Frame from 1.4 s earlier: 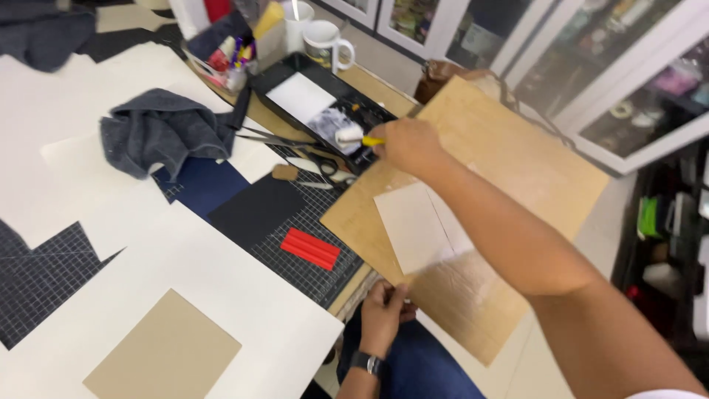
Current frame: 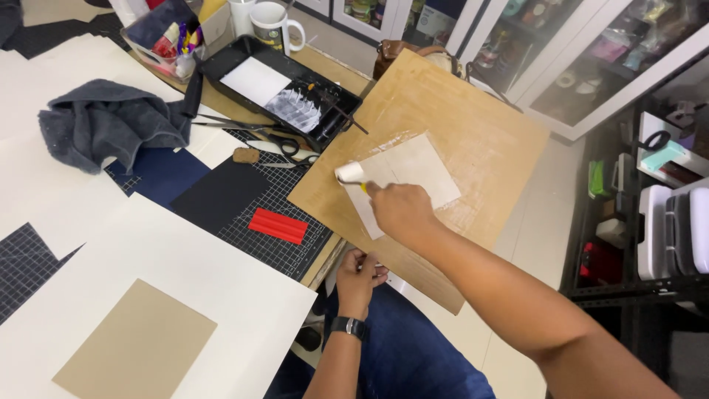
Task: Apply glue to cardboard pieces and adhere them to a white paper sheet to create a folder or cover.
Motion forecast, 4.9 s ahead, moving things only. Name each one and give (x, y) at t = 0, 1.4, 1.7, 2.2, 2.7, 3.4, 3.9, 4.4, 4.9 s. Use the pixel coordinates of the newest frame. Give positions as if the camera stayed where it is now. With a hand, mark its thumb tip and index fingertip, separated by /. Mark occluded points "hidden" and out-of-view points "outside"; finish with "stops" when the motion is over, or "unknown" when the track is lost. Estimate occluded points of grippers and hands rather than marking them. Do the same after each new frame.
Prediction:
glue roller with yellow handle: (360, 184) (388, 193) (434, 221) (419, 202) (420, 183) (454, 204) (460, 198) (468, 194) (481, 200)
right hand: (378, 202)/(372, 192) (406, 215)/(399, 203) (457, 243)/(452, 227) (441, 223)/(432, 209) (442, 203)/(432, 192) (470, 214)/(470, 211) (479, 211)/(476, 203) (489, 201)/(479, 197) (506, 217)/(493, 200)

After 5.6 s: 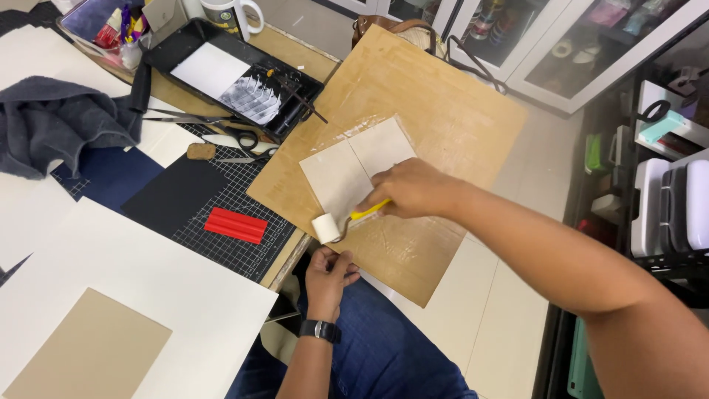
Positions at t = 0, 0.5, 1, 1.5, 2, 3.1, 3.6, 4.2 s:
glue roller with yellow handle: (352, 217) (455, 155) (375, 177) (394, 147) (435, 123) (354, 131) (374, 120) (408, 140)
right hand: (381, 214)/(360, 213) (491, 152)/(468, 147) (406, 172)/(383, 168) (423, 143)/(400, 137) (461, 115)/(444, 113) (384, 122)/(361, 119) (406, 113)/(384, 107) (422, 162)/(418, 143)

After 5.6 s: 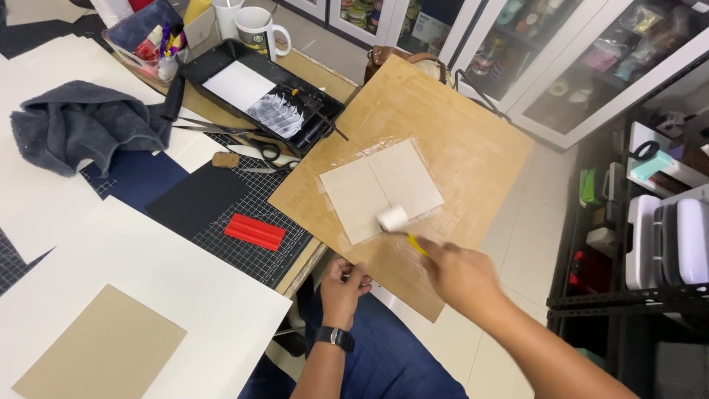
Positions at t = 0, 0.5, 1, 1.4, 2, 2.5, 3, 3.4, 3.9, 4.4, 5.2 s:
glue roller with yellow handle: (408, 235) (375, 214) (343, 194) (351, 196) (291, 130) stops
small cardboard rectangle: (404, 181) (404, 181) (404, 181) (404, 181) (404, 181) (404, 181) (404, 181) (412, 181) (419, 178) (455, 193) (445, 184)
left hand: (363, 264)/(357, 262) (362, 269)/(359, 265) (362, 269)/(359, 263) (361, 267)/(359, 266) (334, 266)/(334, 254) (389, 162)/(390, 156) (375, 155)/(386, 135) (375, 157)/(387, 135) (379, 152)/(390, 132) (409, 180)/(424, 149) (433, 200)/(412, 182)
right hand: (427, 261)/(421, 243) (389, 242)/(385, 222) (353, 220)/(351, 201) (371, 221)/(364, 194) (322, 156)/(320, 145) (446, 218)/(450, 206) (423, 231)/(423, 218) (419, 226)/(422, 215) (437, 221)/(438, 211) (488, 235)/(482, 219) (466, 188)/(481, 173)

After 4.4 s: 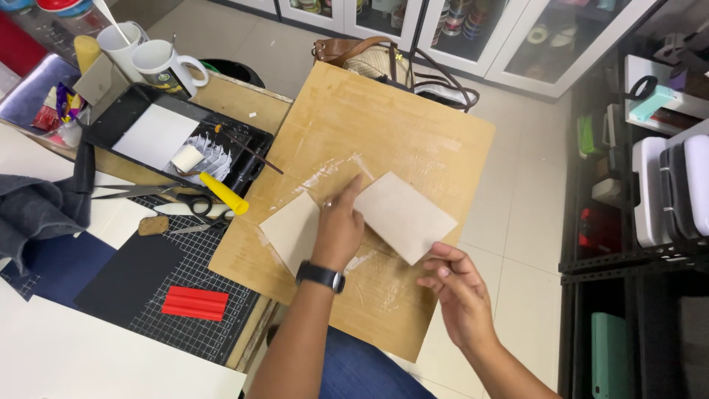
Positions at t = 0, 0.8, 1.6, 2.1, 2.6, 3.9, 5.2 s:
small cardboard rectangle: (405, 217) (392, 208) (399, 195) (404, 196) (395, 189) (132, 375) (117, 369)
left hand: (350, 213)/(360, 175) (377, 236)/(351, 219) (363, 224)/(354, 215) (385, 242)/(371, 223) (364, 218)/(348, 205) outside outside
right hand: (442, 270)/(435, 249) (413, 213)/(429, 190) (412, 191)/(430, 168) (412, 199)/(427, 175) (414, 187)/(422, 172) (159, 360)/(139, 330) (122, 361)/(108, 339)

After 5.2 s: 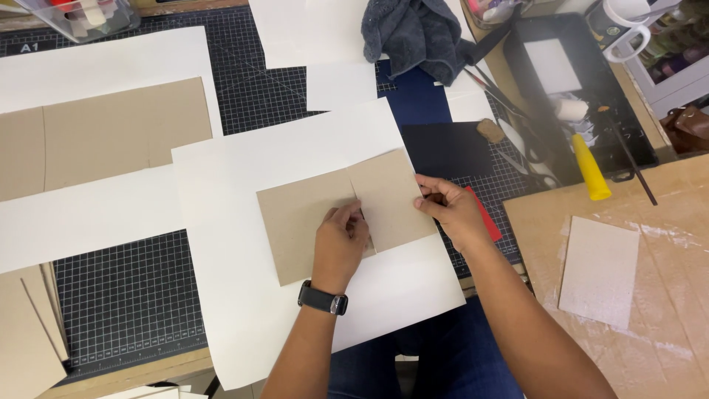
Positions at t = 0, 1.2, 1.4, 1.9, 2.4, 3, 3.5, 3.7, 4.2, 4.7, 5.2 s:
left hand: (362, 222)/(359, 204) (356, 218)/(354, 206) (357, 219)/(355, 204) (358, 220)/(357, 203) (361, 224)/(357, 204) (351, 203)/(335, 175) (347, 197)/(347, 173) (348, 197)/(349, 175) (365, 217)/(351, 177) (367, 232)/(361, 200) (366, 234)/(360, 197)
right hand: (412, 205)/(415, 180) (413, 204)/(416, 180) (414, 205)/(415, 180) (412, 209)/(416, 179) (410, 210)/(415, 180) (409, 211)/(414, 183) (410, 210)/(412, 182) (409, 210)/(412, 183) (399, 217)/(413, 182) (395, 218)/(414, 183) (385, 226)/(412, 185)

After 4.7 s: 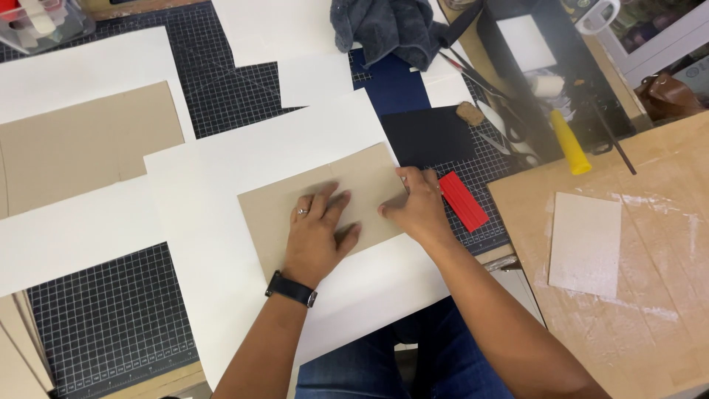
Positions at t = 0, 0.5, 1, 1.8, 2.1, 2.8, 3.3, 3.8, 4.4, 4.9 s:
small cardboard rectangle: (367, 196) (367, 198) (367, 199) (369, 198) (367, 203) (303, 318) (192, 340) (200, 269) (228, 266) (228, 266)
large white paper sheet with cardboard panel: (296, 237) (296, 237) (296, 237) (295, 233) (298, 239) (274, 255) (243, 282) (263, 254) (282, 240) (282, 240)
left hand: (357, 228)/(348, 196) (356, 230)/(346, 193) (356, 230)/(349, 177) (366, 248)/(345, 180) (363, 231)/(321, 158) outside/(258, 377) (179, 394)/(171, 375) (186, 284)/(144, 265) (595, 301)/(572, 250) (617, 295)/(550, 236)
right hand: (384, 212)/(400, 174) (374, 220)/(398, 177) (379, 232)/(398, 177) (412, 231)/(378, 171) (404, 231)/(374, 168) (351, 301)/(342, 250) (338, 305)/(344, 244) (395, 345)/(409, 291) (625, 282)/(638, 273) (629, 269)/(622, 269)

